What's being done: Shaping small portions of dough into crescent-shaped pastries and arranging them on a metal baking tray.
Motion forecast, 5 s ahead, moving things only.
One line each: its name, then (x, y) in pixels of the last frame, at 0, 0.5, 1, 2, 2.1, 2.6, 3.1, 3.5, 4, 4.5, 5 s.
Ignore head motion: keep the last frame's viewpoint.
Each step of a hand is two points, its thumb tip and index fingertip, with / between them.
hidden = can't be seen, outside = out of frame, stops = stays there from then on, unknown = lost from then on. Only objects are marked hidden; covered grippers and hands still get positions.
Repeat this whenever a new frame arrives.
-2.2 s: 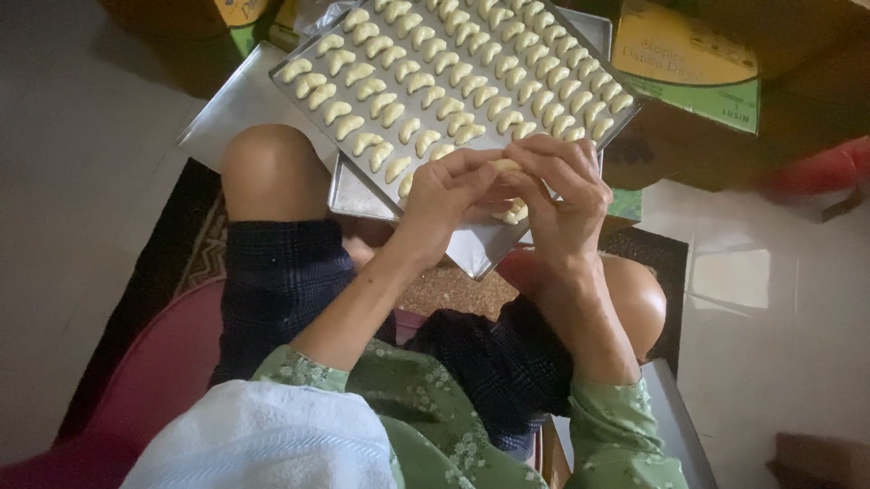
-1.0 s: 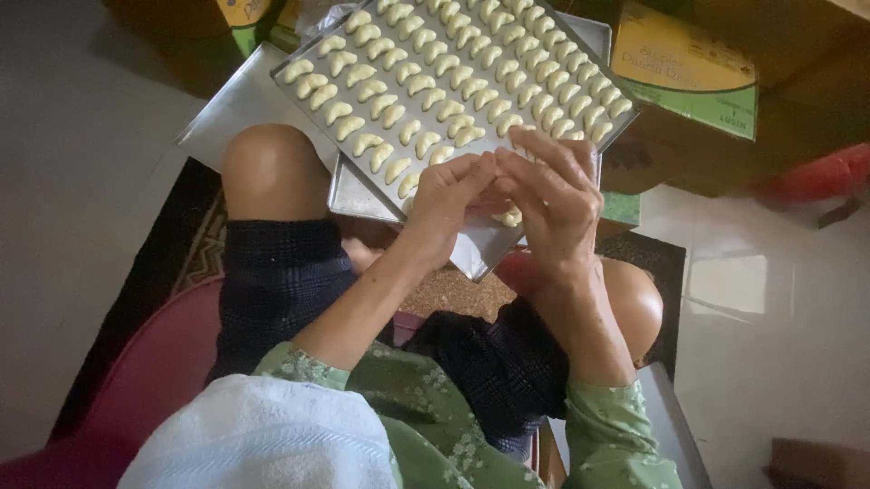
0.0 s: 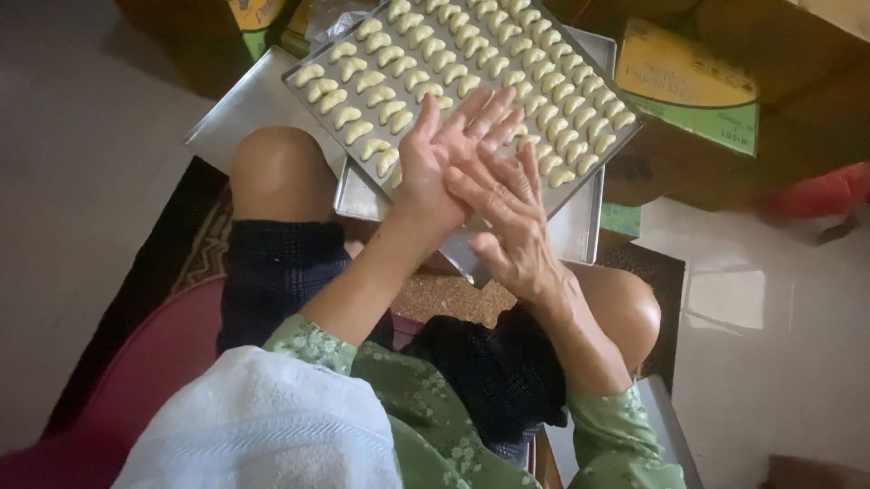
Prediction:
small pale dough piece: (480, 185) (454, 194) (470, 186) (501, 171) (500, 175) (495, 183) (447, 232) (445, 232) (452, 229) stops
small pale dough piece: hidden hidden hidden hidden hidden hidden hidden hidden hidden (509, 184) (523, 173)
left hand: (429, 96)/(486, 92) (430, 106)/(506, 108) (421, 104)/(488, 99) (490, 167)/(499, 171) (490, 166)/(502, 173) (492, 180)/(495, 192) (391, 140)/(413, 135) (403, 152)/(418, 146) (429, 169)/(440, 160) (469, 183)/(477, 167) (540, 190)/(532, 163)
right hand: (474, 240)/(449, 173) (477, 233)/(441, 167) (469, 246)/(435, 170) (506, 179)/(514, 160) (503, 181)/(512, 162) (501, 178)/(508, 162) (451, 224)/(447, 220) (454, 226)/(449, 233) (492, 209)/(488, 194) (512, 186)/(508, 183) (519, 191)/(526, 161)

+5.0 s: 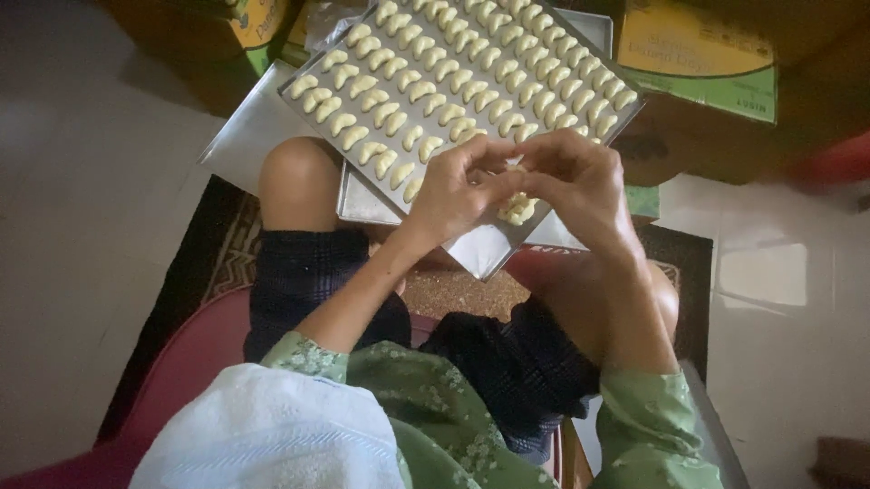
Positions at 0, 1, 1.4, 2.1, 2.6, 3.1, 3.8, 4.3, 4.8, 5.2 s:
small pale dough piece: (513, 163) (508, 165) (488, 162) (505, 154) (506, 157) (503, 162) (488, 153) (485, 148) (489, 156) (486, 155)
left hand: (530, 178)/(522, 152) (500, 171)/(510, 153) (496, 165)/(496, 150) (496, 146)/(506, 142) (493, 148)/(503, 147) (493, 152)/(502, 153) (503, 149)/(508, 139) (486, 148)/(490, 129) (481, 146)/(485, 148) (501, 154)/(505, 151)
right hand: (510, 181)/(515, 150) (527, 164)/(520, 149) (506, 189)/(506, 185) (489, 166)/(498, 136) (487, 166)/(496, 135) (491, 169)/(495, 142) (495, 160)/(501, 143) (511, 158)/(514, 163) (511, 155)/(511, 141) (491, 170)/(501, 160)

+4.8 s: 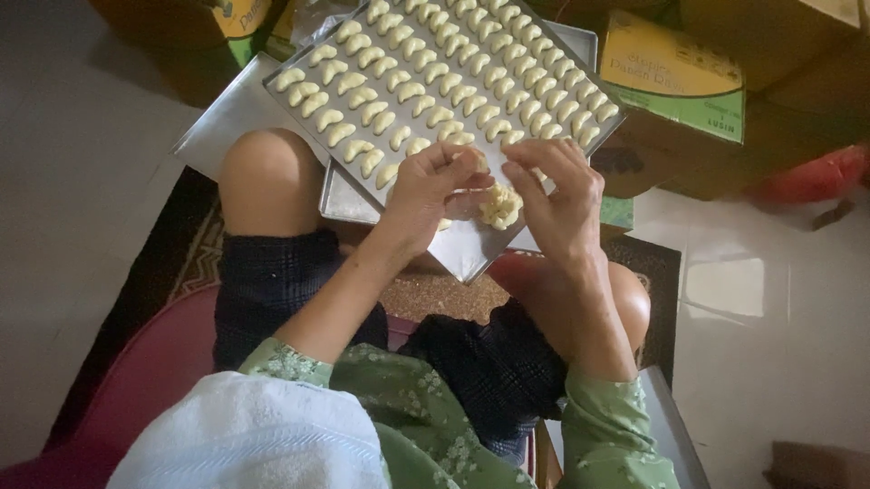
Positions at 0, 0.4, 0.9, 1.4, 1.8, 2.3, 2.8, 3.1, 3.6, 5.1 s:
small pale dough piece: (480, 162) (478, 161) (466, 157) (448, 184) (460, 180) (454, 179) hidden hidden hidden (464, 175)
left hand: (473, 152)/(476, 154) (493, 161)/(496, 158) (457, 139)/(465, 133) (446, 135)/(469, 129) (426, 119)/(491, 109) (411, 104)/(482, 92) (382, 86)/(452, 66) (378, 80)/(454, 66) (391, 90)/(472, 75) (436, 105)/(495, 103)
right hand: (503, 162)/(503, 148) (483, 176)/(493, 167) (492, 179)/(500, 188) (486, 171)/(488, 158) (463, 187)/(460, 175) (455, 193)/(455, 174) (466, 235)/(435, 170) (470, 242)/(434, 173) (457, 224)/(438, 148) (471, 172)/(467, 165)

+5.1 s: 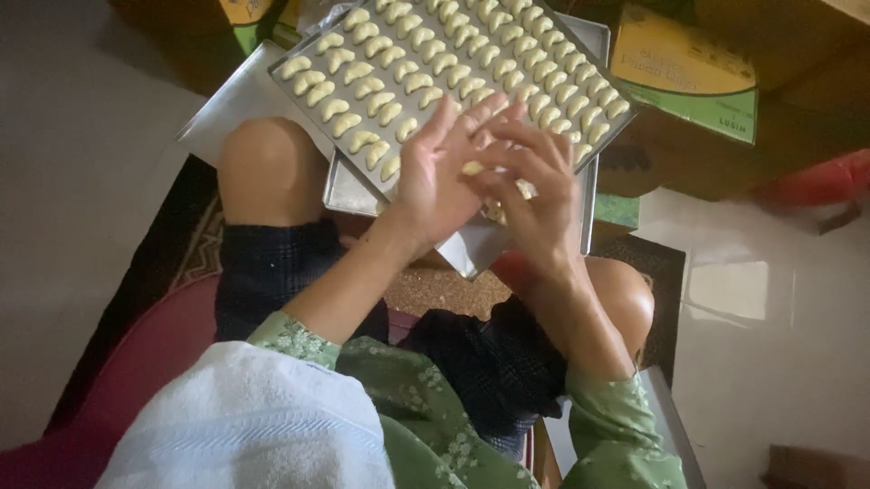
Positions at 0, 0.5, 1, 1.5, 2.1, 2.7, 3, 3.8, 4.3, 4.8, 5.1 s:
small pale dough piece: (473, 168) (498, 154) (499, 159) (456, 232) stops
left hand: (447, 95)/(506, 95) (485, 145)/(495, 149) (495, 154)/(500, 162) (420, 120)/(444, 117) (435, 139)/(448, 140) (491, 294)/(500, 282) (495, 291)/(500, 288) (484, 287)/(489, 281) (484, 288)/(482, 290) (486, 288)/(484, 294) (480, 279)/(485, 275)
right hand: (480, 165)/(477, 158) (487, 167)/(504, 134) (496, 162)/(503, 143) (458, 230)/(459, 223) (481, 200)/(479, 201) (580, 182)/(570, 157) (661, 237)/(602, 220) (595, 234)/(570, 212) (479, 206)/(471, 189) (455, 200)/(453, 193) (472, 171)/(465, 164)

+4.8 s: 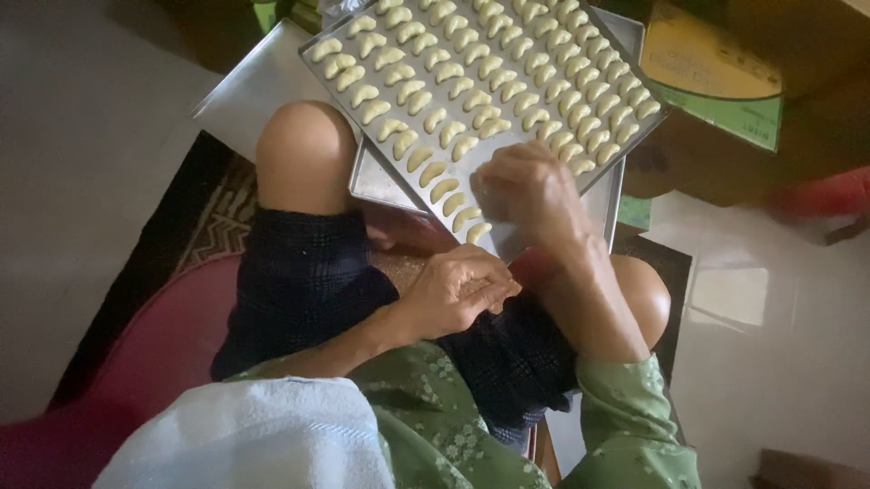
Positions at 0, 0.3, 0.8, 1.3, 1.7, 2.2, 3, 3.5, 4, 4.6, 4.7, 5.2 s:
small pale dough piece: hidden hidden (520, 161) (522, 156) (514, 151) (516, 158) hidden hidden hidden (530, 151) (530, 150) (537, 152)
left hand: (512, 287)/(508, 293) (507, 278)/(511, 274) (525, 170)/(526, 152) (538, 161)/(540, 134) (526, 161)/(528, 137) (525, 160)/(533, 144) (531, 145)/(538, 151) (526, 140)/(535, 155) (525, 138)/(533, 153) (528, 132)/(543, 157) stops
right hand: (480, 196)/(478, 188) (500, 167)/(494, 160) (520, 167)/(527, 154) (537, 157)/(534, 148) (545, 155)/(550, 146) (526, 170)/(528, 146) (527, 154)/(530, 149) (514, 165)/(530, 131) (515, 158)/(525, 134) (527, 157)/(535, 137) (529, 154)/(536, 130) (532, 158)/(541, 128)

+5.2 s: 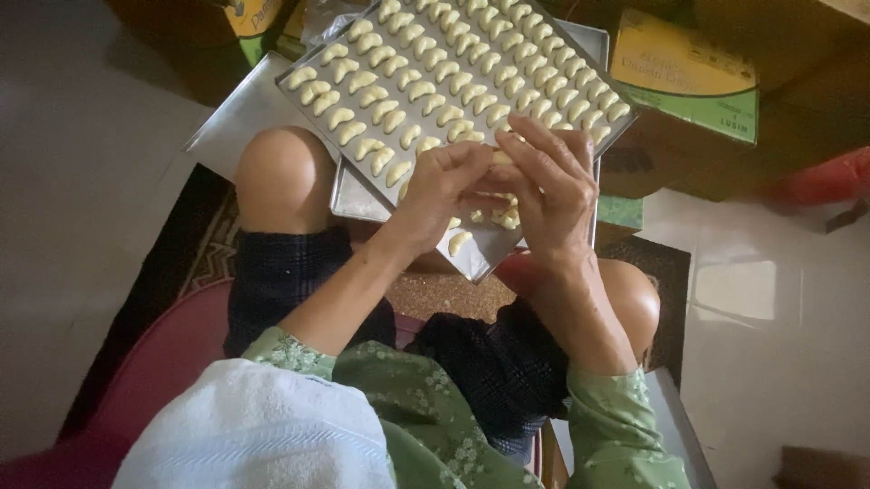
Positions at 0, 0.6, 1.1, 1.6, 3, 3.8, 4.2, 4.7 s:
small pale dough piece: (500, 158) (466, 178) hidden hidden (480, 149) (471, 151) (445, 176) (449, 177)
left hand: (492, 145)/(510, 164) (455, 101)/(517, 104) (401, 80)/(485, 74) (394, 77)/(472, 73) (473, 120)/(494, 120) (418, 111)/(433, 111) (387, 139)/(400, 136) (393, 152)/(403, 145)
right hand: (495, 164)/(502, 134) (457, 183)/(460, 144) (463, 215)/(429, 153) (460, 205)/(428, 154) (484, 159)/(487, 142) (480, 161)/(481, 141) (457, 173)/(451, 172) (443, 181)/(442, 176)

